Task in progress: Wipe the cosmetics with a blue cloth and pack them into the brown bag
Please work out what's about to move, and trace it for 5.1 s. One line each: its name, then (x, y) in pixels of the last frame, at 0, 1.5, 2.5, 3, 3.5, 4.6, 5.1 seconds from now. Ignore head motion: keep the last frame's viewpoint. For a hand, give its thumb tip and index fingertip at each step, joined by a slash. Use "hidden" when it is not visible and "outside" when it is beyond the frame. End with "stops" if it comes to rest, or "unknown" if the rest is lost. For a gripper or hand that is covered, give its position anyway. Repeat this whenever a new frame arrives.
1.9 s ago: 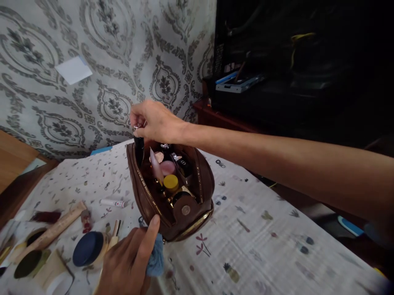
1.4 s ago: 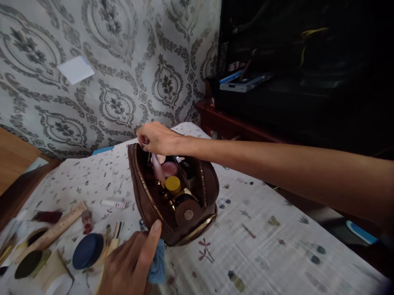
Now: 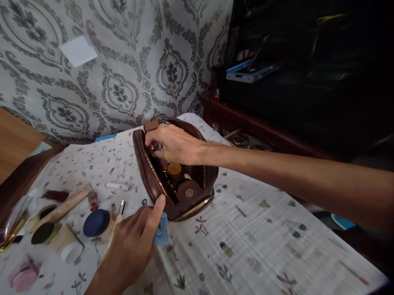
blue cloth: (161, 231) (153, 236) (153, 216) (156, 221) (156, 234) (91, 262) (48, 222)
brown leather cosmetics bag: (175, 172) (170, 172) (175, 166) (175, 165) (169, 170) (163, 179) (163, 179)
left hand: (145, 224)/(162, 198) (142, 227)/(159, 198) (150, 224)/(164, 198) (147, 223)/(165, 201) (150, 229)/(164, 200) (88, 264)/(93, 243) (41, 232)/(47, 212)
right hand: (157, 151)/(149, 150) (178, 175)/(182, 190) unknown

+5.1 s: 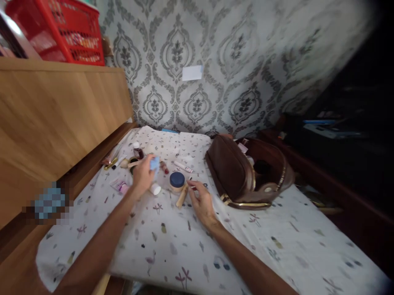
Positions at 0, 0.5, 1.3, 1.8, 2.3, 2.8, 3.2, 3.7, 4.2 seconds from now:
blue cloth: (154, 164) (141, 150) (184, 193) (202, 205) (198, 208) (191, 201) (191, 202) (190, 208) (191, 216)
dark red bottle with white cap: (138, 152) (140, 156) (181, 194) (187, 198) (193, 201) (200, 205) (199, 209) (198, 208) (203, 206)
left hand: (150, 167)/(154, 158) (145, 143)/(141, 146) (182, 186)/(189, 181) (200, 199)/(205, 194) (202, 201)/(206, 198) (195, 199)/(197, 192) (194, 197)/(195, 190) (183, 203)/(194, 192) (182, 202)/(191, 194)
right hand: (188, 187)/(184, 183) (190, 188)/(184, 183) (182, 203)/(184, 182) (192, 208)/(192, 202) (188, 212)/(188, 205) (191, 211)/(189, 188) (198, 206)/(195, 182) (202, 200)/(196, 192) (208, 190)/(206, 186)

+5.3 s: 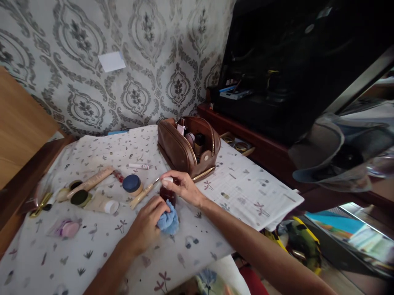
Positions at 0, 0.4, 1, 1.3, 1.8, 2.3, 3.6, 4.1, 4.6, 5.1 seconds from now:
blue cloth: (169, 220) (168, 221) (162, 215) (153, 198) (162, 212) (177, 210) (163, 229) (173, 224) (183, 194) (179, 155)
dark red bottle with white cap: (167, 193) (168, 193) (169, 195) (168, 197) (171, 191) (166, 189) (173, 217) (182, 222) (206, 182) (230, 108)
left hand: (153, 219)/(169, 215) (156, 217)/(170, 217) (162, 207)/(164, 208) (156, 195)/(153, 190) (150, 213)/(166, 199) (164, 211)/(178, 206) (153, 227)/(168, 218) (171, 229)/(180, 206) (184, 190)/(193, 184) (166, 150)/(189, 141)
right hand: (161, 182)/(160, 182) (161, 183)/(159, 180) (164, 184)/(160, 180) (163, 192)/(163, 184) (164, 179)/(164, 180) (161, 187)/(162, 181) (175, 207)/(174, 193) (180, 215)/(182, 203) (222, 176)/(215, 166) (238, 107)/(238, 96)

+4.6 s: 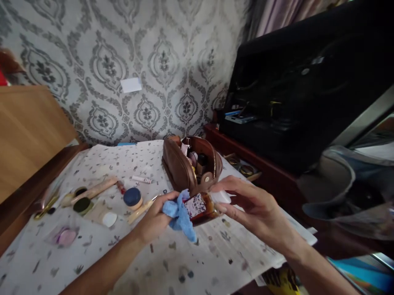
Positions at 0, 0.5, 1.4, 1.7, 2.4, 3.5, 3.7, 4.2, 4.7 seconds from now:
blue cloth: (180, 215) (180, 174) (177, 176) (177, 177) (178, 177) (182, 177) (182, 178) (183, 175) (183, 173)
dark red bottle with white cap: (202, 206) (226, 140) (177, 145) stops
left hand: (181, 210)/(190, 205) (168, 167)/(191, 161) (166, 174)/(184, 163) (167, 175)/(184, 163) (168, 176)/(183, 163) (169, 176)/(189, 160) (166, 178)/(189, 161) (179, 173)/(193, 168) (183, 176)/(194, 170)
right hand: (215, 202)/(211, 191) (235, 138)/(235, 129) (178, 141)/(174, 140) (176, 145)/(173, 142) (175, 148)/(174, 145) (176, 147)/(176, 147) (179, 136)/(177, 137) (212, 175)/(209, 183) (217, 186)/(213, 188)

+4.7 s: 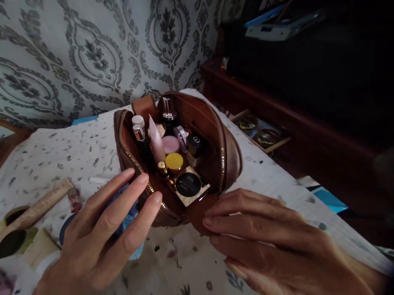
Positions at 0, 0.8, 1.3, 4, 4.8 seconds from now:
blue cloth: (128, 221) (131, 275) outside hidden outside
clear bottle with pink cap: (7, 279) (7, 279) (7, 279) hidden (93, 254)
brown leather cosmetics bag: (179, 160) (165, 173) stops
left hand: (135, 219)/(160, 199) (117, 282)/(137, 265) outside unknown
right hand: (222, 253)/(211, 254) outside outside outside/(61, 289) outside/(74, 278)

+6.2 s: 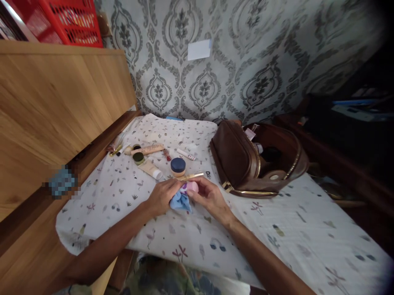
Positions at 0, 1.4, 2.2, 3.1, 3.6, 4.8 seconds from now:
blue cloth: (180, 202) (227, 192) (254, 173) (249, 175) (246, 174) (236, 190)
clear bottle with pink cap: (189, 188) (269, 171) (294, 157) (287, 165) stops
left hand: (184, 196)/(188, 187) (222, 183)/(238, 179) (260, 185)/(280, 184) (266, 188)/(278, 186) (262, 189)/(277, 188) (238, 194)/(252, 197)
right hand: (186, 191)/(187, 185) (285, 170)/(282, 154) (292, 152)/(290, 154) (285, 159)/(287, 165) (286, 160)/(287, 164) unknown

